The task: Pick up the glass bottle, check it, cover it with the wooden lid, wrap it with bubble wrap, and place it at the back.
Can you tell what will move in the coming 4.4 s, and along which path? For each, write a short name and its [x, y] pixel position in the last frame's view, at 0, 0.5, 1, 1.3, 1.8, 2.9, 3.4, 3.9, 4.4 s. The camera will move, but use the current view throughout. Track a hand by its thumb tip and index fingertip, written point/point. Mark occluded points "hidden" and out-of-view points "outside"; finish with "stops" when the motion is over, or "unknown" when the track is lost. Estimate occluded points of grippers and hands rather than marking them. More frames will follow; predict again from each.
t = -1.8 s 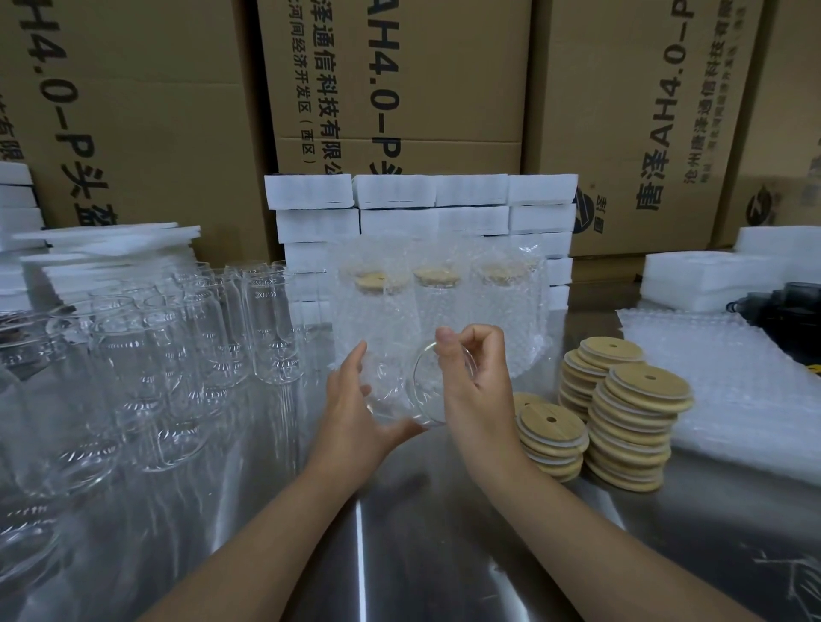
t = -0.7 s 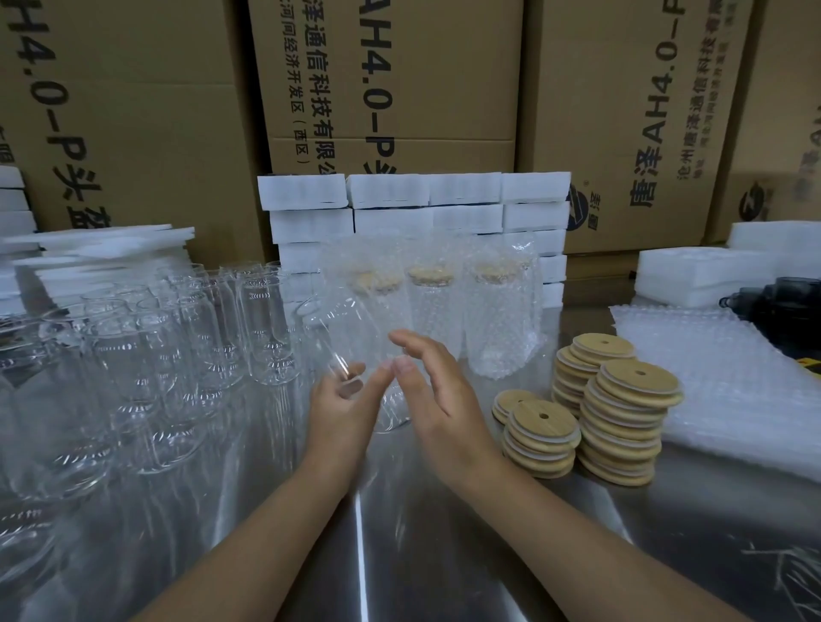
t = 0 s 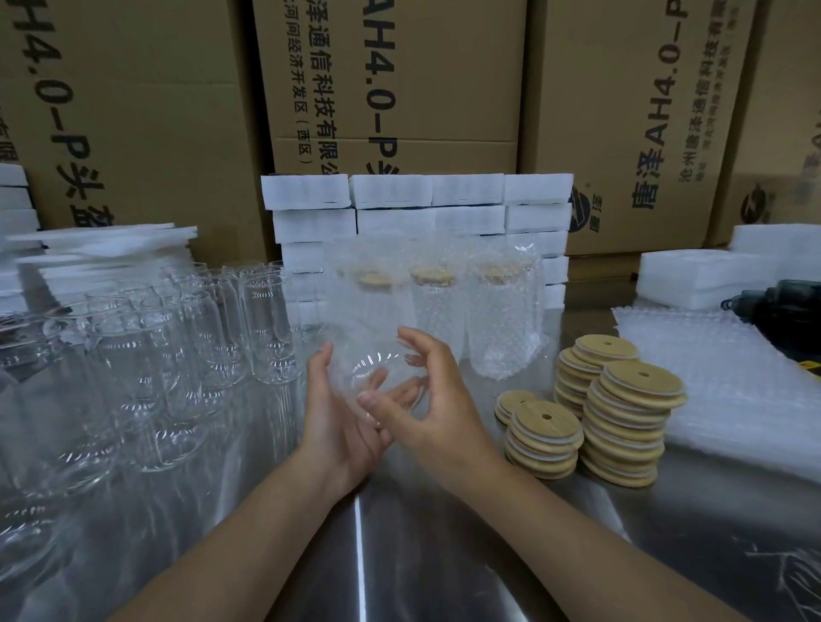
clear glass bottle: [375, 372] [397, 376] [401, 378] [401, 377] [410, 386] [416, 371] [419, 378] stops
left hand: [334, 336]/[395, 363] [360, 336]/[431, 375] [361, 337]/[435, 369] [365, 338]/[437, 374] [374, 347]/[424, 383] [398, 351]/[387, 335] [427, 368]/[401, 335] [400, 356]/[413, 357] [430, 370]/[403, 347]
right hand: [362, 401]/[392, 328] [371, 389]/[407, 324] [398, 363]/[409, 326] [416, 344]/[413, 325] [455, 335]/[432, 322] [424, 333]/[447, 297] [429, 339]/[457, 302] [440, 324]/[458, 301] [434, 332]/[455, 298]

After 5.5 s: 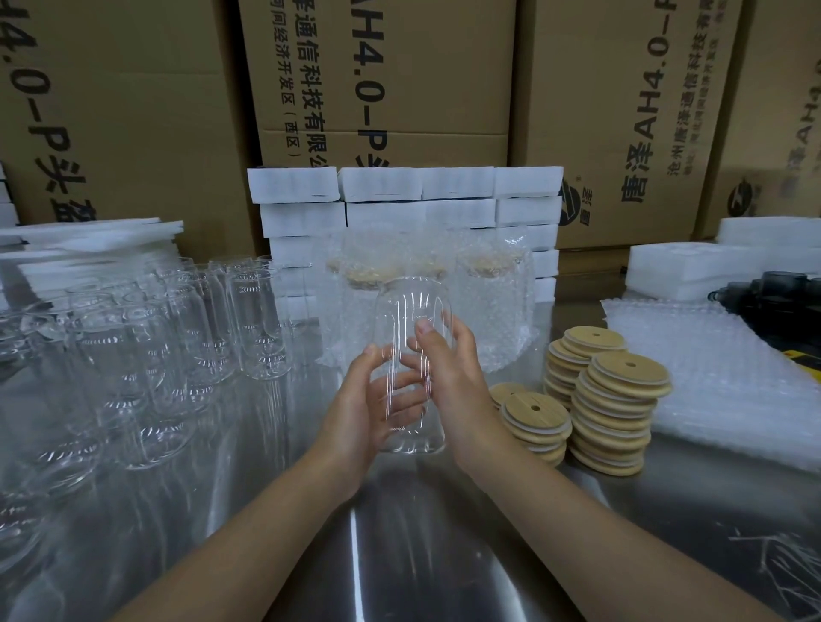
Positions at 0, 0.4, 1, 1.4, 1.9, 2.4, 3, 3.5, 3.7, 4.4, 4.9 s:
clear glass bottle: [412, 365] [381, 365] [364, 367] [395, 363] [410, 368] [404, 379] [412, 376] [398, 364] [370, 347] [343, 341] [402, 363]
round wooden lid: [535, 410] [525, 380] [507, 324] [492, 279] [429, 312] [414, 323] [420, 314] [398, 298] [360, 281] [321, 267] [361, 271]
bubble wrap bag: [708, 368] [708, 368] [708, 368] [708, 368] [708, 368] [708, 368] [708, 368] [633, 273] [517, 315] [437, 445] [448, 441]
left hand: [379, 337]/[410, 346] [415, 358]/[363, 336] [408, 371]/[343, 322] [430, 400]/[370, 324] [439, 411]/[384, 329] [435, 413]/[385, 324] [439, 409]/[385, 328] [436, 397]/[367, 313] [412, 374]/[332, 299] [393, 342]/[302, 291] [425, 364]/[382, 309]
right hand: [411, 323]/[432, 306] [413, 337]/[431, 319] [481, 424]/[462, 362] [461, 283]/[503, 275] [402, 319]/[410, 270] [380, 357]/[388, 293] [657, 347]/[686, 330] [633, 236]/[635, 247] [460, 302]/[464, 319] [387, 445]/[397, 423] [413, 394]/[415, 405]

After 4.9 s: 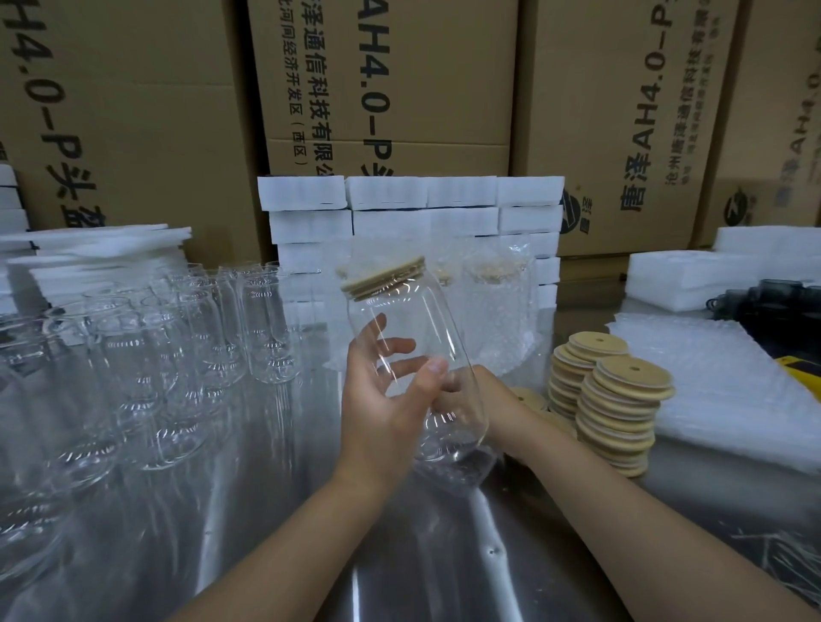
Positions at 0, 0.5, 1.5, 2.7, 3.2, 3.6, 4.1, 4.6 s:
clear glass bottle: [417, 365] [403, 368] [457, 338] [464, 347] [413, 365] [370, 379] [421, 356] [443, 381]
round wooden lid: [384, 277] [395, 292] [492, 274] [475, 272] [408, 306] [357, 309] [423, 288] [449, 310]
bubble wrap bag: [459, 442] [447, 407] [424, 406] [420, 408] [426, 406] [407, 399] [429, 347] [451, 365]
left hand: [441, 367]/[396, 314] [441, 374]/[365, 314] [415, 405]/[369, 346] [434, 418]/[398, 345] [452, 391]/[397, 342] [401, 348]/[340, 334] [446, 385]/[381, 309] [467, 451]/[401, 352]
right hand: [422, 397]/[424, 408] [427, 372]/[421, 362] [433, 330]/[488, 294] [429, 334]/[487, 294] [402, 359]/[430, 304] [396, 379]/[410, 323] [395, 383]/[433, 324] [419, 352]/[450, 311]

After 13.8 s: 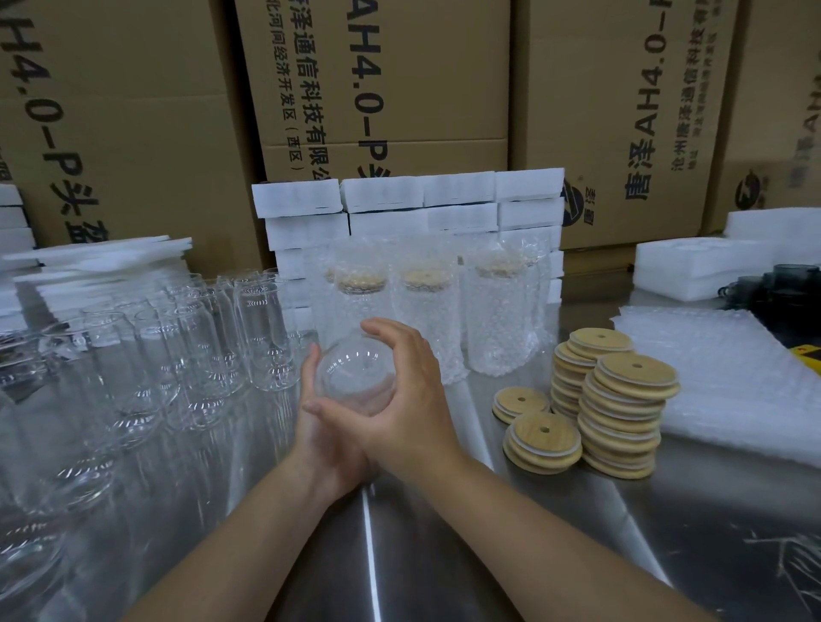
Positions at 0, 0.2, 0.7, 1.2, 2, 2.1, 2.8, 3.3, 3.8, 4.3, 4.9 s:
clear glass bottle: [355, 376] [365, 370] [379, 375] [379, 375] [377, 376] [377, 376] [364, 376] [381, 378] [390, 373] [394, 378] [391, 383]
left hand: [320, 331]/[410, 312] [341, 348]/[403, 359] [331, 341]/[413, 372] [334, 342]/[420, 383] [336, 342]/[412, 378] [336, 344]/[410, 378] [333, 342]/[372, 350] [390, 360]/[393, 355] [372, 355]/[379, 355] [370, 349]/[397, 363] [371, 359]/[379, 355]
right hand: [303, 404]/[358, 322] [316, 392]/[365, 323] [340, 360]/[380, 328] [365, 338]/[380, 327] [403, 330]/[377, 323] [404, 330]/[378, 321] [375, 340]/[376, 319] [402, 328]/[402, 323] [411, 323]/[408, 327] [414, 320]/[410, 327] [399, 318]/[406, 324]

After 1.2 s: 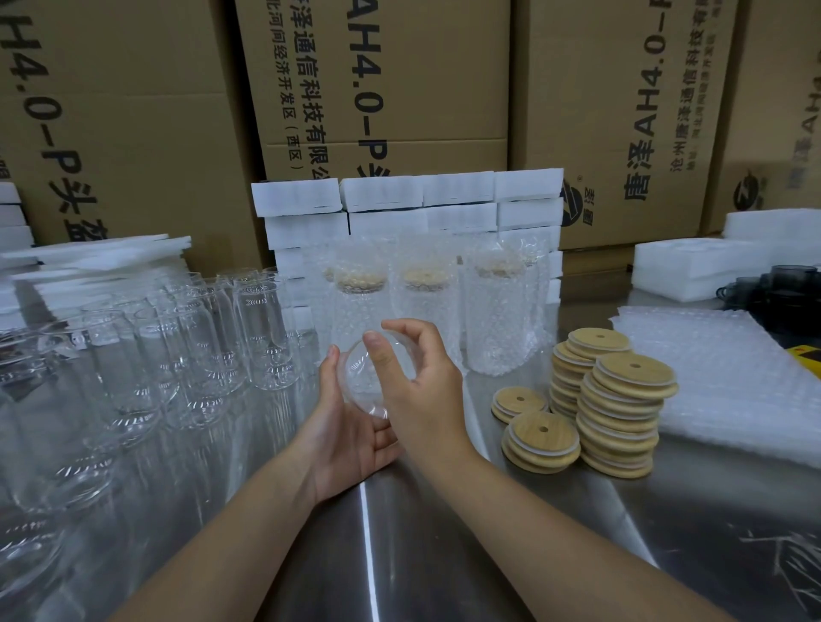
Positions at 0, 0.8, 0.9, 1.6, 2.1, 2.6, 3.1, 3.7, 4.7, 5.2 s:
left hand: [333, 341]/[419, 382] [335, 342]/[411, 377] [336, 343]/[409, 377] [333, 341]/[372, 349] [389, 359]/[392, 354] [372, 354]/[378, 354] [369, 348]/[396, 362] [370, 358]/[379, 354] [396, 374]/[347, 334] [394, 365]/[330, 329]
right hand: [365, 337]/[379, 326] [402, 329]/[376, 322] [403, 329]/[377, 321] [375, 339]/[375, 318] [402, 327]/[402, 322] [410, 322]/[408, 326] [414, 320]/[409, 326] [398, 317]/[405, 323] [466, 388]/[483, 373] [447, 394]/[453, 364]

